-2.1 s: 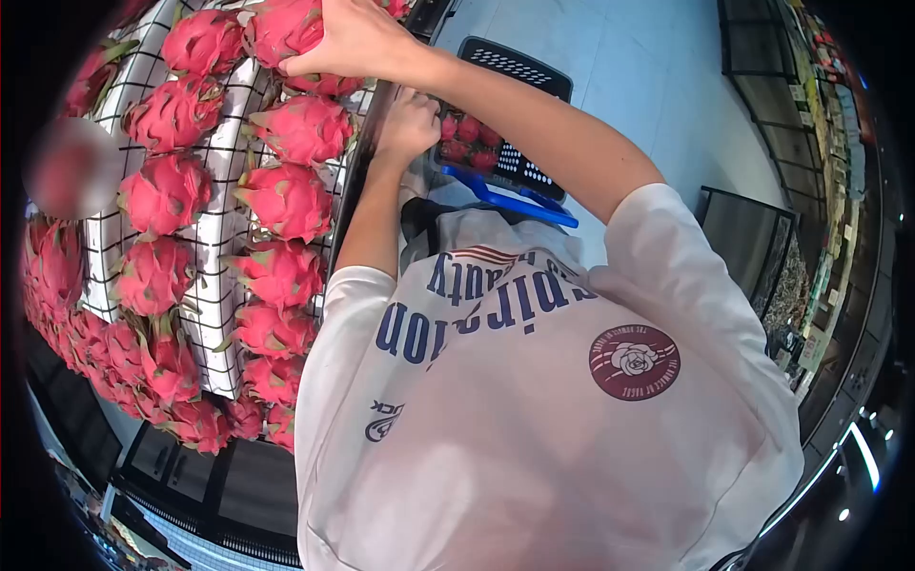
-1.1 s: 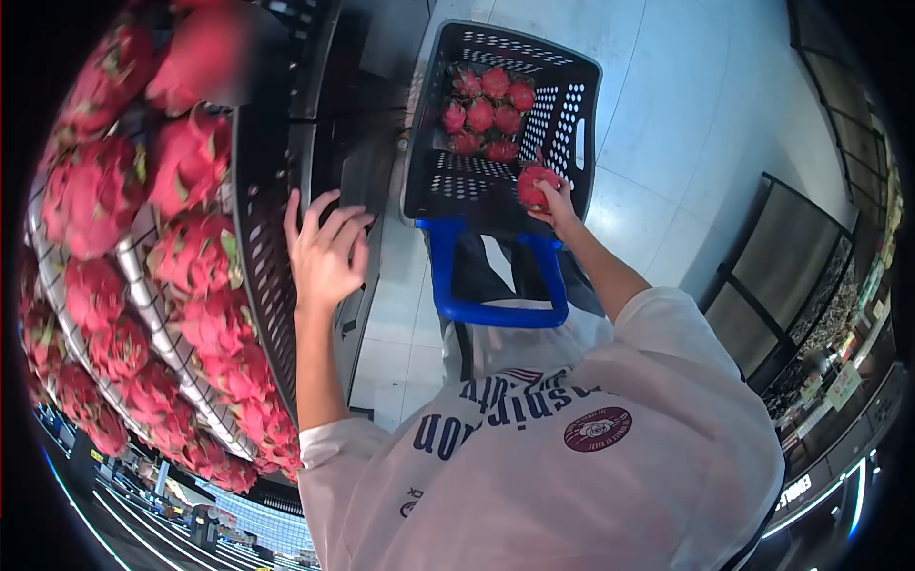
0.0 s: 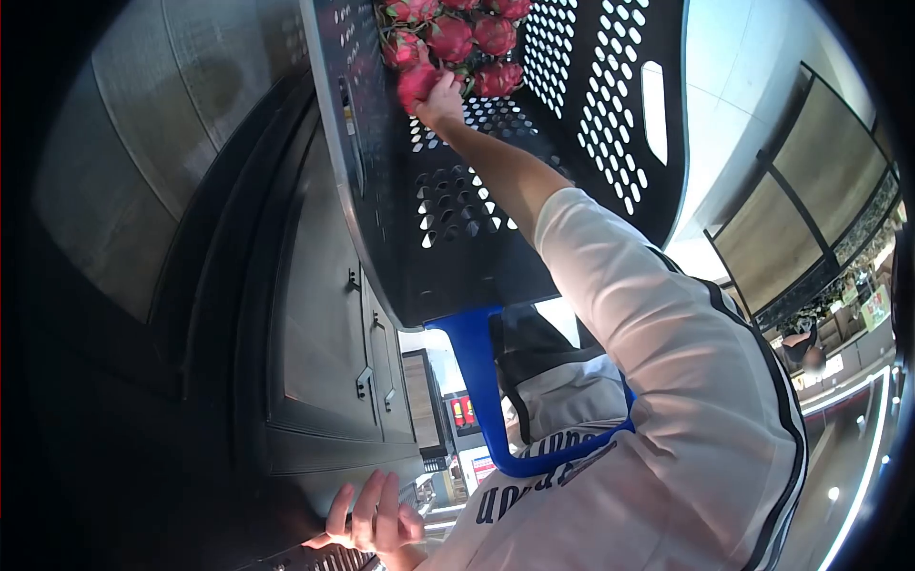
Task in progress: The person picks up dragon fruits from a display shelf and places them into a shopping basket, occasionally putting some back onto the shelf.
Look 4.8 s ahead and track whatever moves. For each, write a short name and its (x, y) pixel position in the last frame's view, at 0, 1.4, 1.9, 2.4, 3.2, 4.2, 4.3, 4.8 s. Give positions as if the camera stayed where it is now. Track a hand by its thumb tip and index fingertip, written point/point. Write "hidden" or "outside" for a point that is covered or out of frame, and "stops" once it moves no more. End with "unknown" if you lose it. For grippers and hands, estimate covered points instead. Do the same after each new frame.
pink dragon fruit: hidden hidden outside hidden (612, 161) (424, 6) outside outside
left hand: (403, 507)/(391, 476) (402, 524)/(392, 512) (400, 514)/(389, 501) (400, 520)/(391, 504) (399, 525)/(397, 520) (400, 498)/(367, 472) (413, 496)/(365, 472) (430, 494)/(368, 467)

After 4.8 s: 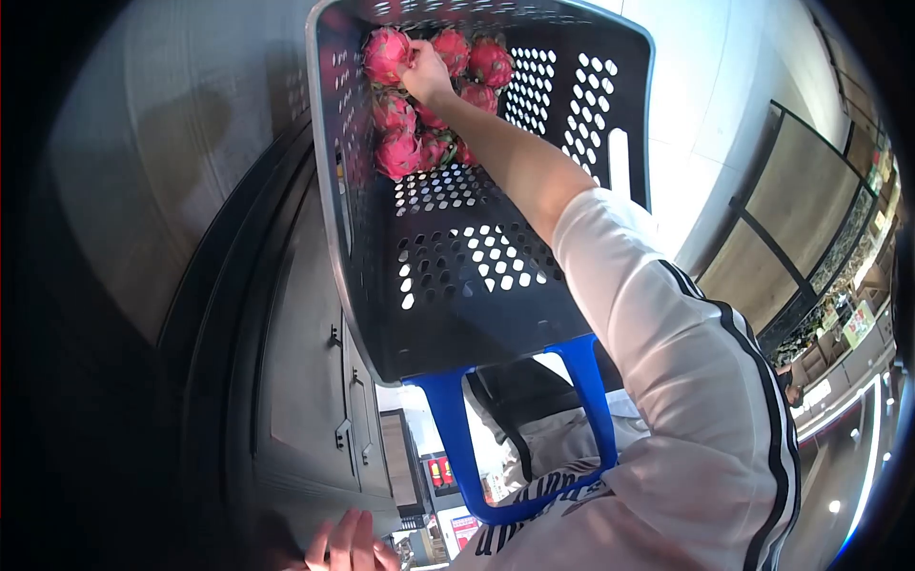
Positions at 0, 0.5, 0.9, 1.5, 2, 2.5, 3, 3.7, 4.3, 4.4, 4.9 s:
pink dragon fruit: hidden hidden hidden hidden hidden (593, 502) (505, 197) (402, 112) (384, 114) stops
left hand: (407, 538)/(346, 510) (383, 551)/(374, 543) (382, 567)/(372, 557) (375, 561)/(365, 544) (377, 563)/(366, 549) (382, 568)/(381, 558) (380, 548)/(375, 534) (373, 543)/(364, 517) (377, 547)/(368, 523) (376, 548)/(370, 527) (385, 563)/(381, 561)
right hand: (388, 70)/(411, 44) (511, 212)/(514, 197) (407, 557)/(364, 550) unknown

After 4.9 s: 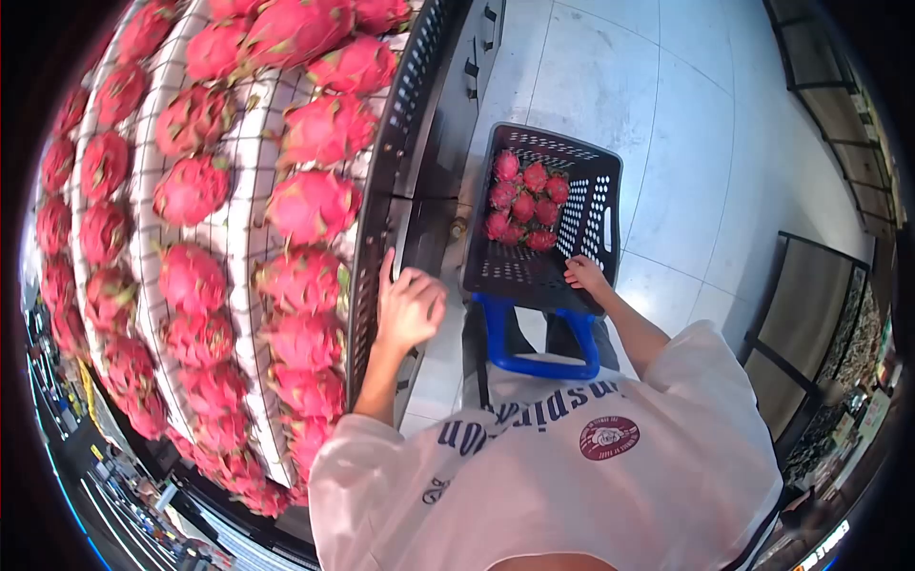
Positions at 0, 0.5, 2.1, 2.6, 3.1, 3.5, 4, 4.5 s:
pink dragon fruit: (297, 29) (297, 29) hidden hidden hidden (441, 31) (593, 142) (552, 188)
right hand: (565, 262)/(564, 265) (576, 283)/(571, 283) unknown

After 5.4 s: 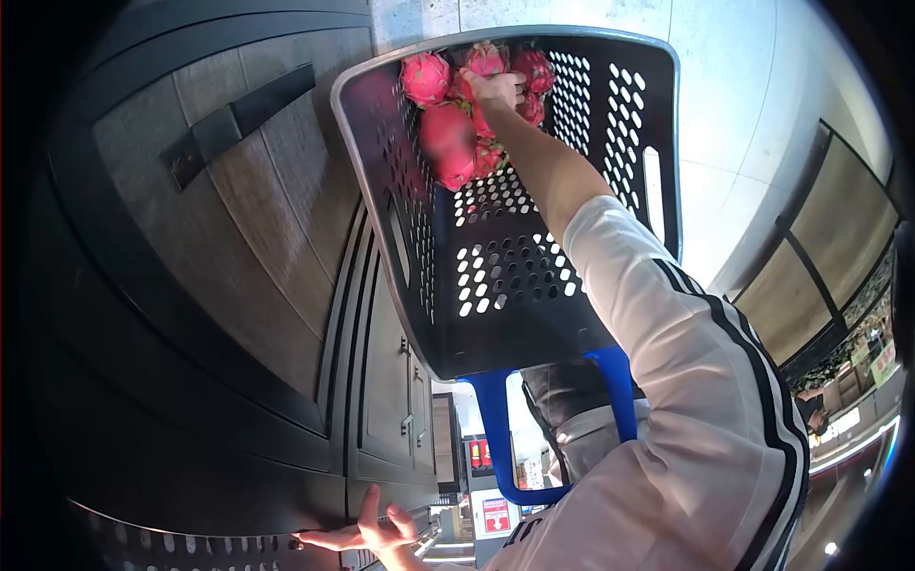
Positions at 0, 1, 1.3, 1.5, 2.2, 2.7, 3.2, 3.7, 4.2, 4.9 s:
pink dragon fruit: hidden hidden hidden hidden hidden outside (458, 377) (584, 252) (543, 105) (514, 58)
left hand: (403, 509)/(383, 491) (387, 503)/(368, 486) (388, 508)/(372, 501) (390, 524)/(373, 523) (386, 527)/(374, 526) unknown
right hand: (458, 72)/(520, 82) (513, 142)/(524, 119) (560, 206)/(564, 206) (536, 280)/(536, 265) unknown

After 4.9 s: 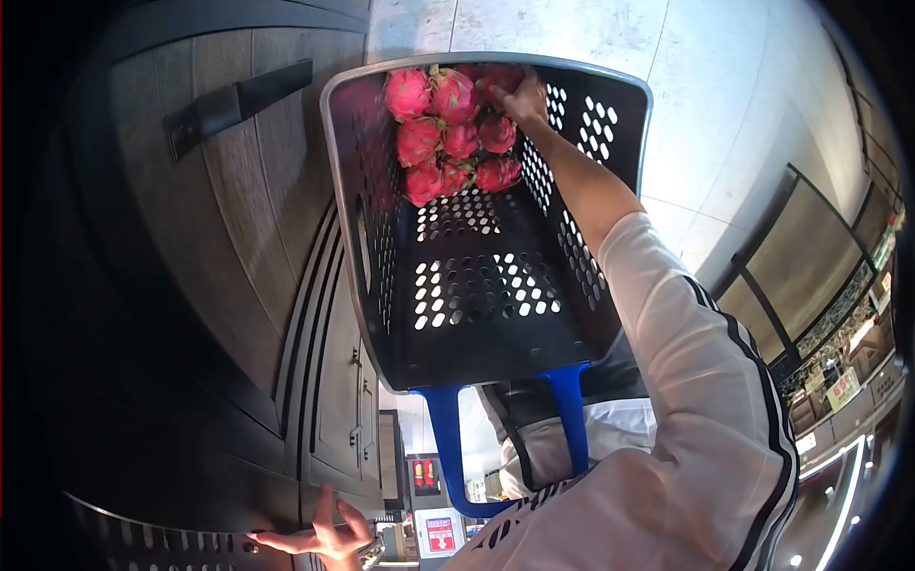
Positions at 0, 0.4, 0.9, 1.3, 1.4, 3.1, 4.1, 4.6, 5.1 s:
pink dragon fruit: hidden hidden hidden hidden hidden hidden (489, 193) (459, 138) (465, 138)
left hand: (340, 504)/(324, 487) (337, 501)/(318, 484) (351, 527)/(330, 522) (350, 533)/(333, 532) (350, 533)/(332, 532) (345, 524)/(334, 528) (337, 505)/(327, 488) (343, 509)/(333, 503) (344, 509)/(333, 502)
right hand: (490, 92)/(524, 66) (505, 135)/(528, 114) (533, 301)/(526, 287) (504, 466)/(464, 459) outside unknown

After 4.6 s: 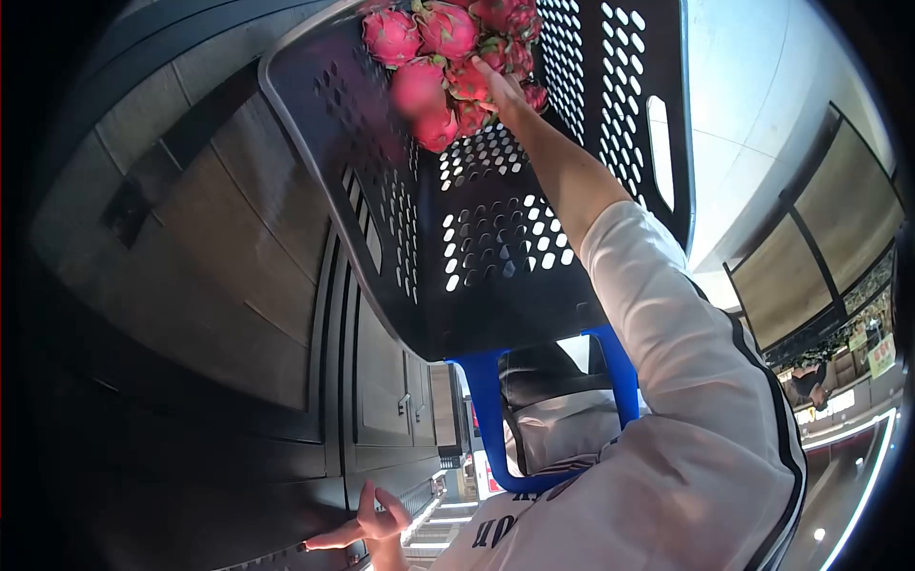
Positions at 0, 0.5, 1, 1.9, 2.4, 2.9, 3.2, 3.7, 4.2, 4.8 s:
left hand: (378, 494)/(369, 491) (379, 495)/(368, 490) (378, 492)/(366, 487) (375, 494)/(361, 486) (376, 495)/(361, 486) (376, 495)/(360, 486) (371, 492)/(352, 483) (376, 497)/(357, 496) (382, 519)/(365, 525) (383, 514)/(361, 514)
right hand: (470, 61)/(516, 76) (476, 82)/(496, 76) (475, 67)/(510, 68) (470, 59)/(502, 65) (454, 79)/(513, 73) (461, 85)/(513, 74) (480, 123)/(509, 112) (541, 234)/(532, 222) outside unknown

